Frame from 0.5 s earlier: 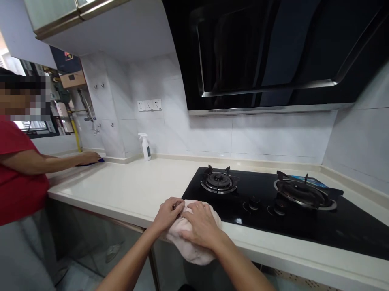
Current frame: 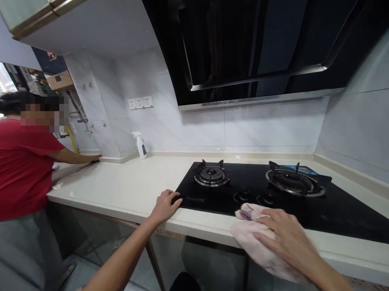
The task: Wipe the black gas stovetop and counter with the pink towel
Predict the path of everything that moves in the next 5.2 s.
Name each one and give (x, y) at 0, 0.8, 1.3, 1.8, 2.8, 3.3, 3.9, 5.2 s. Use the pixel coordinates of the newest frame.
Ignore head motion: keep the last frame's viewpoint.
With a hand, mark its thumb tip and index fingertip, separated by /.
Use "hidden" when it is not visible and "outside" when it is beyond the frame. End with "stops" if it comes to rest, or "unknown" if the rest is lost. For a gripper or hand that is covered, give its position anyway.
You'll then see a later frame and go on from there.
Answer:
pink towel: (267, 241) (196, 226) (179, 207) (178, 208) (252, 235) (296, 244) (201, 227) (243, 233)
left hand: (181, 199)/(181, 196) (178, 198)/(181, 193) (171, 192)/(173, 187) (168, 190)/(168, 186) (179, 196)/(179, 196) (181, 198)/(181, 198) (178, 198)/(181, 197) (243, 217)/(242, 208)
right hand: (257, 235)/(255, 224) (187, 222)/(186, 214) (169, 195)/(170, 192) (166, 199)/(169, 193) (243, 226)/(237, 221) (283, 232)/(278, 224) (190, 234)/(187, 214) (227, 233)/(224, 210)

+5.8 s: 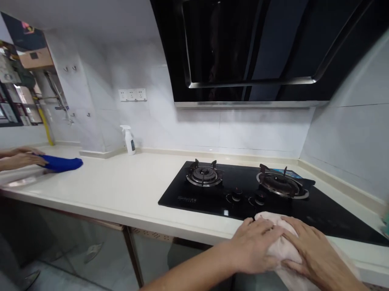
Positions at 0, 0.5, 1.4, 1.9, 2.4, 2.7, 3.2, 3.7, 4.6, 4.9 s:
pink towel: (292, 249) (215, 234) (186, 228) (232, 231) (286, 244) (303, 241) (300, 223) (301, 230) (264, 234) (226, 227)
left hand: (291, 272)/(288, 233) (198, 229)/(205, 219) (171, 198)/(175, 200) (175, 200)/(175, 198) (172, 198)/(171, 196) (174, 199)/(173, 196) stops
right hand: (287, 254)/(276, 229) (210, 244)/(200, 216) (176, 241)/(172, 217) (229, 247)/(217, 224) (285, 251)/(272, 227) (297, 235)/(288, 221) (286, 203)/(286, 200) (287, 213)/(282, 206) (250, 220)/(252, 209) (215, 219)/(215, 208)

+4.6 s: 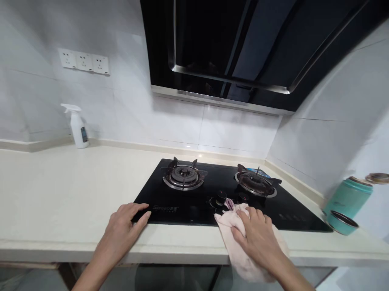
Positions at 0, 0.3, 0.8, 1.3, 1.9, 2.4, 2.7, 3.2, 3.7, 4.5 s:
pink towel: (249, 241) (213, 240) (167, 229) (147, 199) (139, 231) (179, 235) (233, 239) (275, 243) (232, 248) (143, 258)
left hand: (149, 213)/(148, 207) (148, 213)/(148, 207) (141, 211)/(143, 200) (139, 211)/(139, 197) (135, 217)/(137, 206) (180, 231)/(178, 211) (240, 238)/(234, 211) outside/(293, 231) (228, 274)/(239, 239) (117, 272)/(133, 233)
right hand: (235, 227)/(236, 214) (200, 232)/(199, 218) (147, 220)/(152, 205) (131, 195)/(138, 187) (115, 232)/(115, 215) (159, 250)/(157, 229) (220, 238)/(211, 226) (262, 250)/(254, 226) (216, 254)/(211, 232) (161, 250)/(153, 237)

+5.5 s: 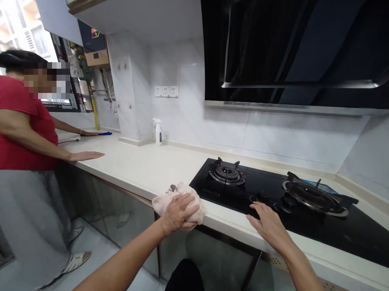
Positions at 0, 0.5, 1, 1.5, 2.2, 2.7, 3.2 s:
pink towel: (179, 205) (148, 195) (160, 195) (158, 192) (189, 166) (198, 157) (202, 161)
left hand: (195, 223)/(197, 209) (156, 204)/(145, 186) (173, 197)/(170, 188) (169, 190)/(167, 181) (200, 163)/(199, 160) (204, 152)/(202, 152) (212, 161)/(211, 158)
right hand: (249, 216)/(249, 207) (250, 215)/(249, 207) (247, 215)/(245, 208) (210, 202)/(212, 206) (203, 209)/(207, 205) unknown

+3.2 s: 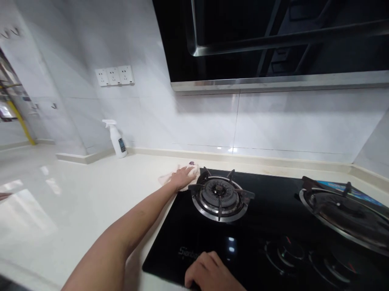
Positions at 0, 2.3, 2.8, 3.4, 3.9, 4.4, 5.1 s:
pink towel: (182, 176) outside outside outside outside outside outside
left hand: (196, 175)/(194, 168) (67, 278)/(35, 278) outside outside outside outside outside

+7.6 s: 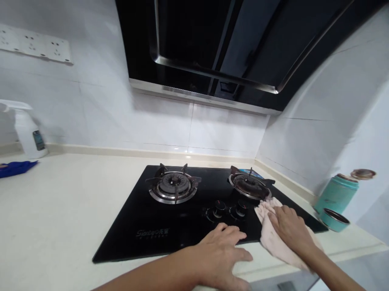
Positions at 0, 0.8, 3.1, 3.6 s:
pink towel: (284, 232) (248, 207) (223, 196) hidden
left hand: outside/(255, 263) (246, 273)/(252, 263) unknown
right hand: (271, 215)/(273, 216) (233, 198)/(226, 193) (217, 187)/(212, 185) unknown

